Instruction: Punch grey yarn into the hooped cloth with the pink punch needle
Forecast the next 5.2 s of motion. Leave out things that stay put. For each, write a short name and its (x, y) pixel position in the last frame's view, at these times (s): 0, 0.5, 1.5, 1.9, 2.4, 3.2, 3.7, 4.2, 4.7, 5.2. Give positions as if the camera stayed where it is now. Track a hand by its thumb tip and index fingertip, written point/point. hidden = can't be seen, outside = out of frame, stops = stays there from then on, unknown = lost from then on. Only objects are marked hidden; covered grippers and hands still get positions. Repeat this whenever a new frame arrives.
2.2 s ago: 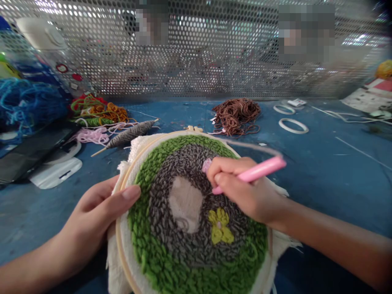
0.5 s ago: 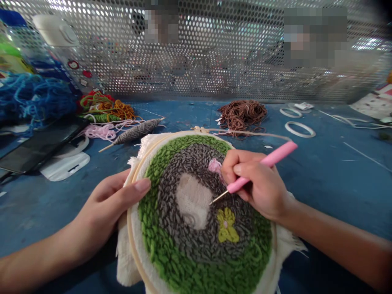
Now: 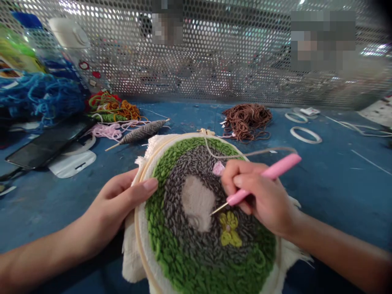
embroidery hoop with stitched cloth: (206, 211) (209, 217) stops
pink punch needle: (263, 179) (258, 203) (246, 249) (265, 200) (249, 216) (256, 195) (258, 189) (258, 218) (260, 183) (242, 238)
left hand: (170, 188)/(165, 190) (167, 184)/(167, 188) (167, 189)/(170, 188) (166, 184)/(171, 187) (169, 187)/(170, 186) (171, 187)/(172, 186) (171, 184)/(172, 188) (172, 188)/(172, 189) (169, 186)/(173, 187) (168, 183)/(173, 184)
right hand: (228, 184)/(233, 201) (220, 206)/(225, 222) (202, 225)/(202, 240) (222, 203)/(228, 220) (207, 225)/(211, 237) (220, 196)/(226, 213) (221, 194)/(228, 211) (212, 214)/(219, 229) (228, 182)/(232, 199) (202, 220)/(204, 233)

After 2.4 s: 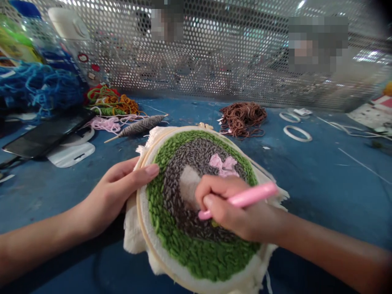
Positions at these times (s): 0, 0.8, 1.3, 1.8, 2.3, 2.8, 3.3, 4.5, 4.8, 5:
embroidery hoop with stitched cloth: (203, 202) (204, 202) (205, 203) (204, 202) (205, 203) (206, 202) (206, 203) (206, 206) (207, 209) (209, 209)
pink punch needle: (240, 200) (247, 181) (249, 176) (248, 201) (251, 171) (234, 219) (239, 205) (236, 167) (227, 184) (240, 164)
left hand: (168, 173)/(169, 173) (170, 173)/(170, 173) (170, 170)/(171, 174) (171, 174)/(171, 176) (168, 171)/(171, 174) (167, 170)/(172, 172) (169, 181)/(171, 176) (171, 179)/(169, 180) (172, 184)/(167, 187) (172, 182)/(170, 184)
right hand: (202, 209)/(205, 219) (215, 183)/(220, 197) (216, 181)/(221, 197) (207, 200)/(213, 212) (223, 171)/(226, 186) (197, 205)/(199, 216) (198, 201)/(198, 211) (209, 169)/(209, 181) (193, 186)/(195, 198) (213, 163)/(213, 176)

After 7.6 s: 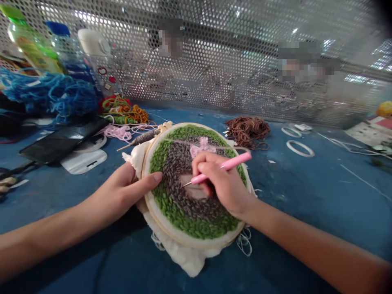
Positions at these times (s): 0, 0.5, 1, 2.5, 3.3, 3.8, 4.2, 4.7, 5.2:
embroidery hoop with stitched cloth: (196, 184) (197, 186) (197, 186) (200, 187) (202, 188) stops
pink punch needle: (221, 167) (212, 180) (222, 172) (234, 165) (245, 157) (246, 159) (250, 159) (250, 156) (254, 156)
left hand: (170, 182)/(173, 166) (169, 185)/(173, 175) (168, 191)/(173, 182) (171, 191)/(174, 188) (170, 193)/(172, 187) (172, 194)/(175, 187) (172, 192)/(176, 181) (172, 193)/(172, 193) (169, 198)/(174, 193)
right hand: (196, 168)/(196, 179) (187, 176)/(187, 187) (193, 170)/(193, 180) (207, 162)/(209, 177) (223, 157)/(222, 166) (225, 157)/(224, 168) (226, 157)/(225, 167) (227, 156)/(228, 165) (231, 157)/(234, 167)

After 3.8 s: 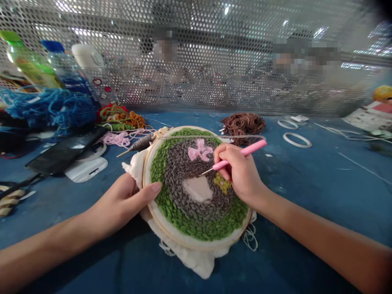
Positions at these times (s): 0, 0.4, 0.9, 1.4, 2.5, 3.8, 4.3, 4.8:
embroidery hoop with stitched cloth: (197, 186) (198, 186) (198, 186) (198, 187) (197, 188) (211, 186) (205, 184) (200, 187)
pink punch needle: (239, 155) (243, 155) (242, 152) (247, 152) (245, 154) (235, 152) (237, 153) (230, 154)
left hand: (170, 194)/(173, 188) (170, 193)/(174, 182) (170, 193)/(171, 194) (168, 198)/(172, 193) (167, 199)/(170, 188) (151, 155)/(139, 159) (181, 161)/(178, 156) (176, 108)/(162, 122)
right hand: (219, 155)/(219, 166) (220, 155)/(220, 164) (221, 154)/(223, 163) (225, 154)/(228, 164) (226, 155)/(230, 166) (219, 152)/(220, 161) (221, 153)/(219, 161) (215, 155)/(216, 164)

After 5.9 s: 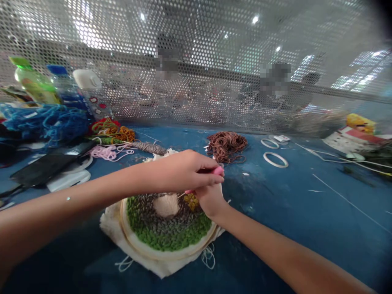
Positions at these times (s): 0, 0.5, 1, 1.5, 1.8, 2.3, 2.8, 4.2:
pink punch needle: (205, 181) (202, 178) (202, 179) (214, 181) (214, 184) (222, 189) (217, 195) (203, 244)
left hand: (224, 176)/(214, 187) (229, 155)/(227, 168) (134, 198)/(120, 207) (144, 214)/(142, 211) (140, 219)/(147, 201) (137, 215)/(148, 203) (132, 233)/(143, 207) (129, 247)/(133, 223)
right hand: (184, 179)/(189, 184) (187, 177)/(191, 187) (187, 178)/(191, 188) (197, 181)/(198, 191) (196, 182)/(197, 193) (203, 184)/(202, 199) (194, 192)/(193, 205) (179, 225)/(181, 235)

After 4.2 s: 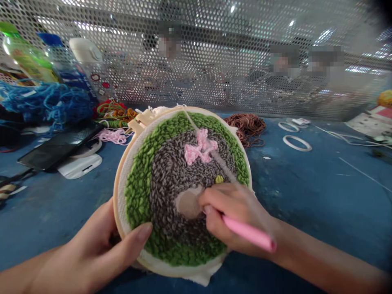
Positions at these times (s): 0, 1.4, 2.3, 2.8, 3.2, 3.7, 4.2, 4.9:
embroidery hoop with stitched cloth: (184, 190) (186, 188) (187, 188) (189, 189) (188, 189) (189, 191) (191, 196) (182, 231)
pink punch needle: (240, 228) (256, 185) (235, 193) (241, 193) (243, 182) (238, 180) (201, 184) (200, 225)
grey yarn wound on a stick: (153, 130) (153, 130) (153, 130) (153, 130) (153, 130) (153, 130) (153, 130) (140, 148)
left hand: (156, 231)/(157, 206) (152, 215)/(163, 196) (154, 212)/(165, 193) (159, 216)/(168, 194) (162, 217)/(166, 192) (163, 203)/(172, 185) (160, 202)/(166, 205) (132, 160)/(137, 157)
right hand: (208, 209)/(212, 218) (227, 183)/(229, 199) (203, 195)/(202, 207) (205, 192)/(206, 205) (215, 178)/(216, 194) (211, 175)/(210, 191) (174, 187)/(177, 197) (166, 230)/(170, 243)

